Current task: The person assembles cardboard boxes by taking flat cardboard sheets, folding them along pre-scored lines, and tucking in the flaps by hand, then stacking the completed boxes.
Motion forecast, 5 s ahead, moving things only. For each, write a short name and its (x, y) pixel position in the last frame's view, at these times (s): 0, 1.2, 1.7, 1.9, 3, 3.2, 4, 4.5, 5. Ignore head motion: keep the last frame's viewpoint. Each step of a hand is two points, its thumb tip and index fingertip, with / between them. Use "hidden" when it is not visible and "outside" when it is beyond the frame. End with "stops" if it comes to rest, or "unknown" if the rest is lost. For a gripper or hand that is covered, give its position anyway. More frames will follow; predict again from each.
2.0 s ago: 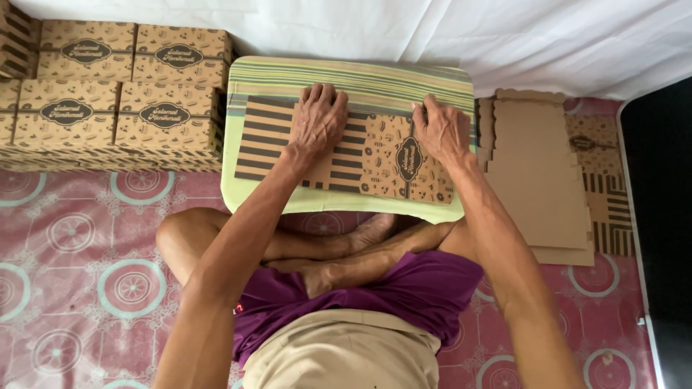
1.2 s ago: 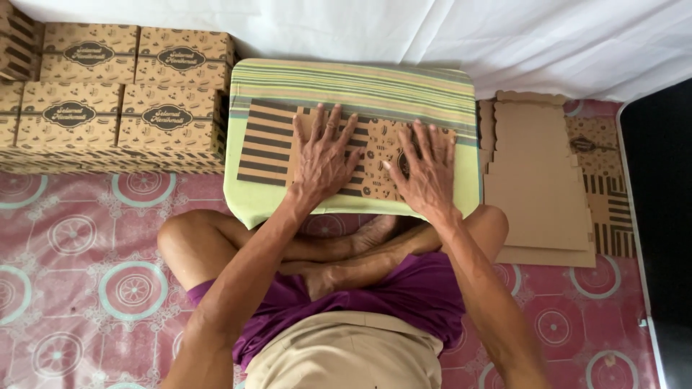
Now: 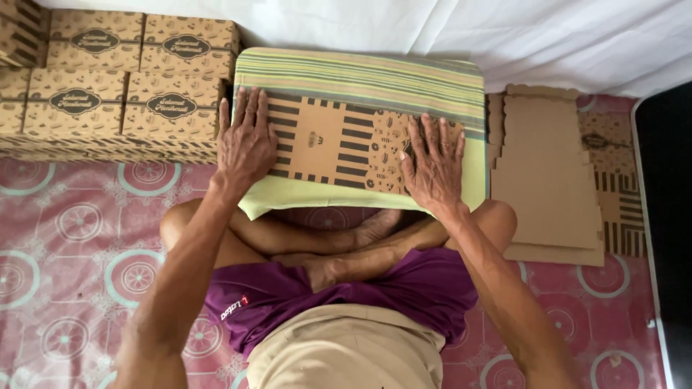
left hand: (270, 127)/(264, 92) (249, 155)/(223, 126) (371, 158)/(371, 128) (393, 148)/(390, 118) (402, 153)/(402, 119) (360, 139)/(367, 104) (296, 126)/(300, 92) (295, 126)/(301, 93) (290, 127)/(293, 93)
right hand: (404, 155)/(410, 122) (403, 153)/(410, 120) (404, 152)/(411, 121) (408, 153)/(411, 118) (410, 154)/(410, 121) (409, 155)/(409, 120) (340, 138)/(345, 107) (422, 149)/(430, 117) (412, 149)/(418, 116)

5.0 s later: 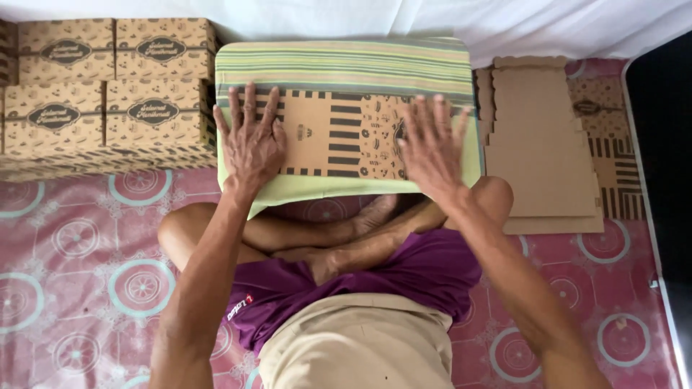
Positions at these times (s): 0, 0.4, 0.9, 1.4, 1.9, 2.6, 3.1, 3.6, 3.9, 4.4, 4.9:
left hand: (276, 125)/(276, 90) (274, 125)/(273, 89) (276, 122)/(276, 87) (278, 124)/(278, 90) (366, 156)/(357, 124) (247, 160)/(237, 131) (379, 134)/(383, 106) (262, 110)/(255, 79) (255, 99)/(230, 81) (343, 121)/(339, 90) (338, 121)/(336, 90)
right hand: (402, 135)/(405, 101) (335, 151)/(332, 123) (455, 165)/(457, 136) (378, 133)/(388, 100) (374, 133)/(385, 95) (373, 132)/(384, 96) (384, 132)/(382, 99) (387, 130)/(390, 95) (387, 133)/(390, 96) (355, 123)/(349, 91) (432, 130)/(431, 98)

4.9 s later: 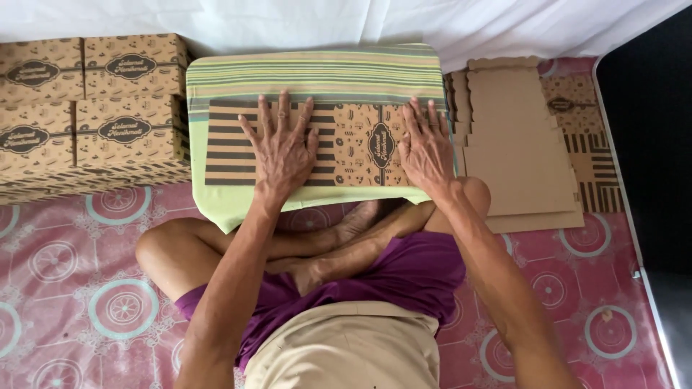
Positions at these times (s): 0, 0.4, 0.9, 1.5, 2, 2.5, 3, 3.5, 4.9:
left hand: (314, 131)/(311, 101) (315, 131)/(311, 103) (317, 131)/(313, 103) (317, 132)/(312, 103) (316, 132)/(312, 100) (348, 138)/(343, 110) (249, 134)/(240, 104) (348, 143)/(336, 111) (292, 136)/(275, 106)
right hand: (408, 134)/(405, 104) (417, 127)/(416, 104) (407, 101)/(413, 105) (419, 99)/(425, 100) (353, 137)/(357, 107) (363, 139)/(357, 109) (353, 149)/(360, 111) (357, 148)/(360, 111) (360, 150)/(360, 114)

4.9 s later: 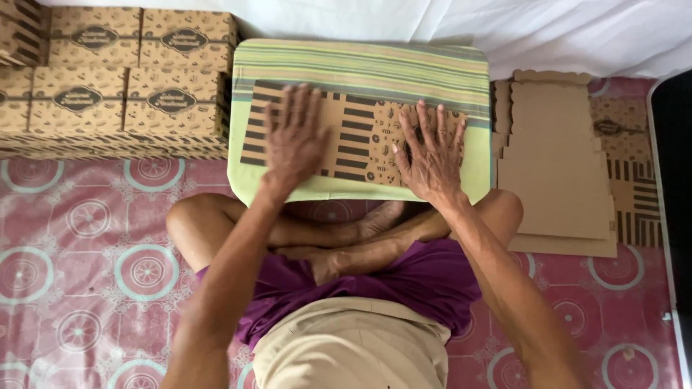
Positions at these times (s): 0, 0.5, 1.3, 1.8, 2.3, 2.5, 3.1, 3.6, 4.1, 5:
left hand: (330, 125)/(317, 93) (327, 151)/(318, 118) (273, 140)/(259, 110) (363, 158)/(352, 123) (252, 140)/(240, 113) (253, 141)/(242, 113) (265, 113)/(253, 82) (376, 130)/(377, 101) (271, 113)/(270, 75) (313, 120)/(322, 88)

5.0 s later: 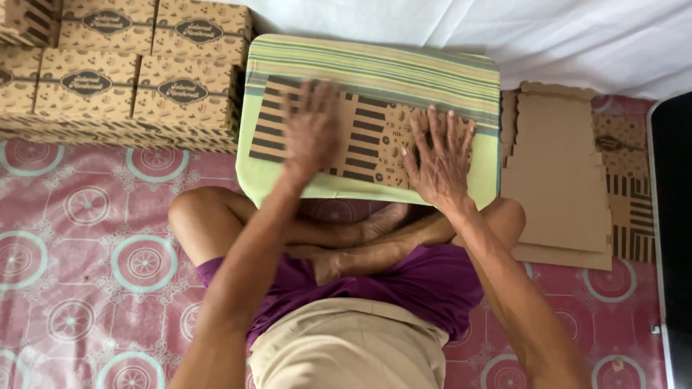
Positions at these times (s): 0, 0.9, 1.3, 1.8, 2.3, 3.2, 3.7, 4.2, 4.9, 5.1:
left hand: (325, 119)/(336, 87) (313, 108)/(284, 74) (305, 103)/(284, 72) (303, 104)/(283, 74) (301, 103)/(281, 73) (303, 105)/(284, 69) stops
right hand: (404, 149)/(412, 115) (355, 140)/(366, 105) (401, 148)/(419, 113) (437, 154)/(458, 121) (431, 153)/(450, 117) (465, 190)/(479, 161) (335, 159)/(348, 131) (376, 172)/(383, 145) (461, 201)/(477, 178) (443, 170)/(476, 146)

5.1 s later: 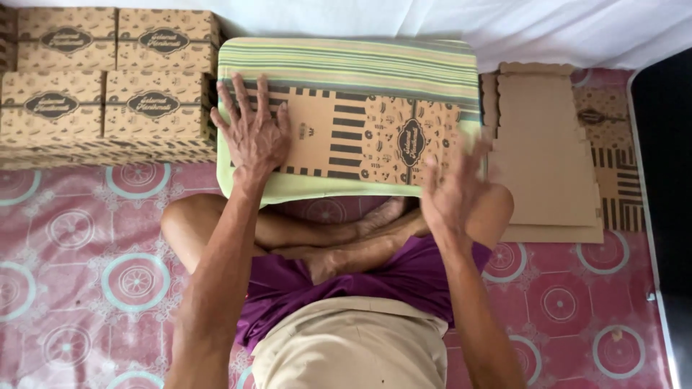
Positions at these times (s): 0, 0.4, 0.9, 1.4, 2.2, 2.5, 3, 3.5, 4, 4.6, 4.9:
left hand: (284, 109)/(260, 76) (283, 105)/(260, 77) (370, 127)/(363, 96) (366, 199)/(359, 159) (347, 117)/(337, 84) (298, 112)/(281, 82) (364, 131)/(363, 93) (300, 118)/(281, 84) (405, 141)/(404, 105) (293, 121)/(272, 84) (336, 123)/(318, 88)
right hand: (431, 158)/(461, 131) (366, 138)/(381, 100) (379, 132)/(377, 101) (377, 133)/(378, 101) (380, 136)/(378, 104) (380, 138)/(377, 107) (381, 137)/(379, 103) (405, 139)/(418, 103) stops

